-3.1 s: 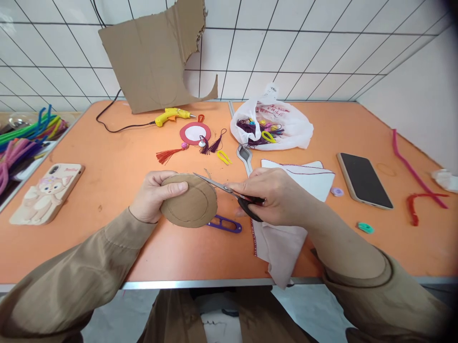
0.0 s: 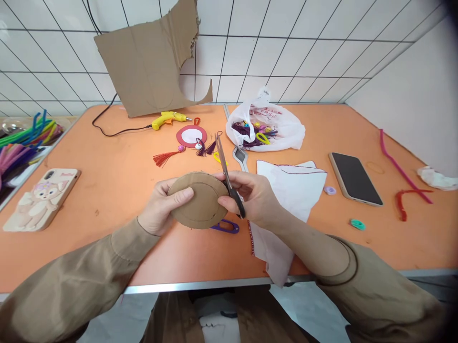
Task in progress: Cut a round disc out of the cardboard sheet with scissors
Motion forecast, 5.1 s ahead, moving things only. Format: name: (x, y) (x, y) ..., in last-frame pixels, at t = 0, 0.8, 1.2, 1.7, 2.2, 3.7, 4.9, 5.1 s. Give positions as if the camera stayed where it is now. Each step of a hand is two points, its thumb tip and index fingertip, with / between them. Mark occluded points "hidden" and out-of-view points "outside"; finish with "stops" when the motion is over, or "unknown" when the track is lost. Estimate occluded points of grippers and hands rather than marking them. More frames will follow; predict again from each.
round brown cardboard disc: (198, 200) (193, 204) (193, 205) (191, 204) (186, 198) (189, 207) stops
black-handled scissors: (228, 183) (230, 193) (228, 194) (228, 190) hidden (225, 196) stops
left hand: (197, 189)/(202, 185) (197, 191)/(196, 194) (198, 192)/(197, 194) (195, 191)/(192, 196) (192, 187)/(190, 191) (194, 192)/(194, 193) stops
right hand: (214, 203)/(207, 180) (239, 203)/(219, 195) (234, 205)/(221, 202) (239, 199)/(233, 202) unknown

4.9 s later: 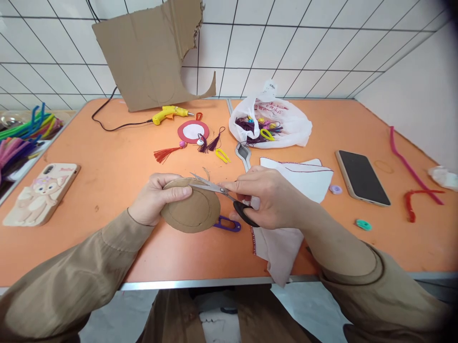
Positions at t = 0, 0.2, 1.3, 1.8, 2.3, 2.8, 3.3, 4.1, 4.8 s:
left hand: (197, 189)/(198, 189) (196, 188)/(197, 187) (197, 190)/(195, 190) (197, 191)/(197, 190) (199, 196)/(203, 193) (199, 197)/(200, 198) (197, 195)/(195, 197) (196, 186)/(201, 187) (198, 186)/(197, 190)
right hand: (238, 203)/(228, 203) (238, 200)/(223, 196) (236, 205)/(241, 209) (239, 203)/(248, 208) unknown

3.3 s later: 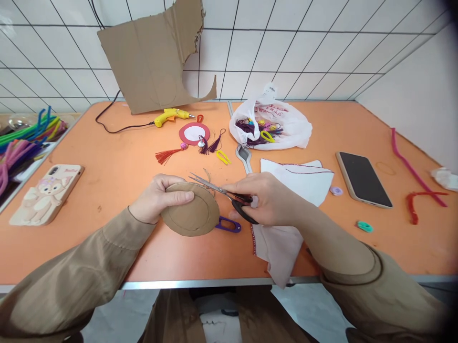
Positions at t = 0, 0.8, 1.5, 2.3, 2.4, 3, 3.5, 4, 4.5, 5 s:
round brown cardboard disc: (190, 209) (196, 201) (195, 205) (201, 201) (200, 201) (204, 186) (199, 185) (203, 191) (206, 190) (208, 196)
black-handled scissors: (227, 194) (222, 190) (219, 193) (232, 181) (233, 180) (241, 170) (233, 177) (237, 168) stops
left hand: (198, 196)/(196, 198) (196, 186)/(201, 187) (198, 187)/(197, 190) (201, 200)/(211, 189) (201, 203)/(211, 189) (198, 195)/(205, 183) (196, 191)/(199, 186) (188, 194)/(207, 188) (186, 178)/(185, 146) (194, 197)/(200, 193)
right hand: (235, 203)/(229, 206) (221, 206)/(210, 200) (222, 204)/(216, 202) (219, 198)/(214, 179) (221, 197)/(216, 178) (223, 188)/(224, 170) (218, 194)/(216, 180) (232, 176)/(219, 172) (227, 183)/(220, 173) (225, 180)/(227, 169)

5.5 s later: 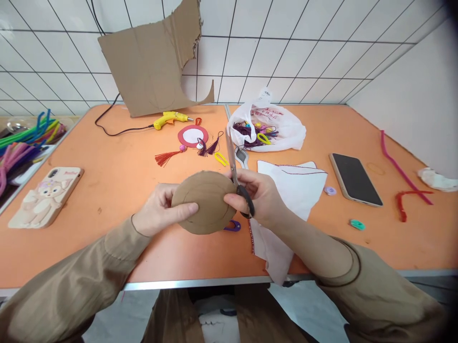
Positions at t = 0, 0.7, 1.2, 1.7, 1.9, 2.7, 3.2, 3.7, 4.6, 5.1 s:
round brown cardboard disc: (205, 202) (204, 191) (203, 199) (205, 189) (203, 193) (197, 188) (197, 186) (189, 191) (189, 202) (189, 205)
black-handled scissors: (236, 180) (236, 173) (232, 178) (238, 172) (231, 176) (232, 176) (233, 174) (231, 184) (231, 194) (232, 197)
left hand: (202, 208)/(208, 202) (198, 196)/(204, 184) (200, 209)/(210, 187) (202, 201)/(207, 191) (199, 199)/(203, 189) (199, 196)/(201, 181) (198, 195)/(202, 176) (190, 201)/(197, 182) (186, 210)/(196, 196) (187, 213)/(198, 199)
right hand: (222, 199)/(221, 184) (222, 189)/(223, 177) (224, 194)/(221, 182) (224, 184)/(224, 177) (220, 192)/(219, 180) (219, 194)/(221, 184) (219, 191)/(222, 180) (234, 197)/(228, 193) (236, 205)/(243, 209) (237, 207)/(245, 212)

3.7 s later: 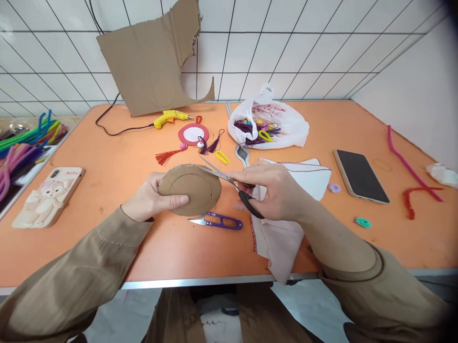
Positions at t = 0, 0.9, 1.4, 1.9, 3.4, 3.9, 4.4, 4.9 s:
round brown cardboard disc: (190, 190) (189, 201) (189, 204) (190, 204) (191, 189) (192, 191) stops
black-handled scissors: (233, 182) (233, 193) (233, 195) hidden (230, 185) (228, 188) (229, 191) (229, 187)
left hand: (191, 200)/(197, 181) (187, 209)/(197, 195) (188, 212)/(198, 197) (188, 212)/(199, 197) (192, 196)/(197, 179) (192, 196)/(197, 182) stops
right hand: (235, 196)/(229, 191) (238, 203)/(244, 208) (239, 206)/(247, 211) unknown

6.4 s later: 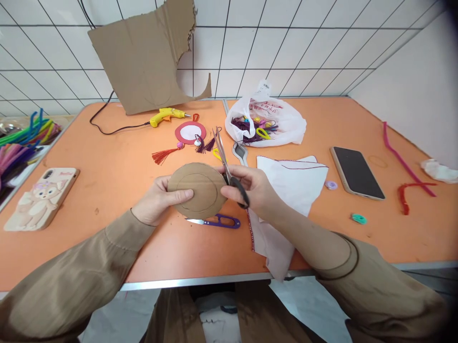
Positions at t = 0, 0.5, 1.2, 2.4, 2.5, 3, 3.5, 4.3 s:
round brown cardboard disc: (197, 191) (188, 180) (188, 186) (188, 190) (187, 190) (186, 187) (184, 182) (184, 182)
black-handled scissors: (228, 173) (229, 177) (228, 183) stops
left hand: (196, 191)/(202, 179) (187, 183)/(188, 171) (188, 187)/(191, 176) (187, 189)/(190, 178) (188, 189)/(190, 178) (185, 186)/(187, 177) (184, 182)/(185, 170) (184, 183)/(185, 171)
right hand: (219, 191)/(211, 173) (227, 195)/(223, 187) (240, 196)/(222, 187) (233, 197)/(240, 203) (232, 196)/(238, 203) (228, 194)/(234, 198) (236, 200)/(246, 198) (228, 195)/(233, 200)

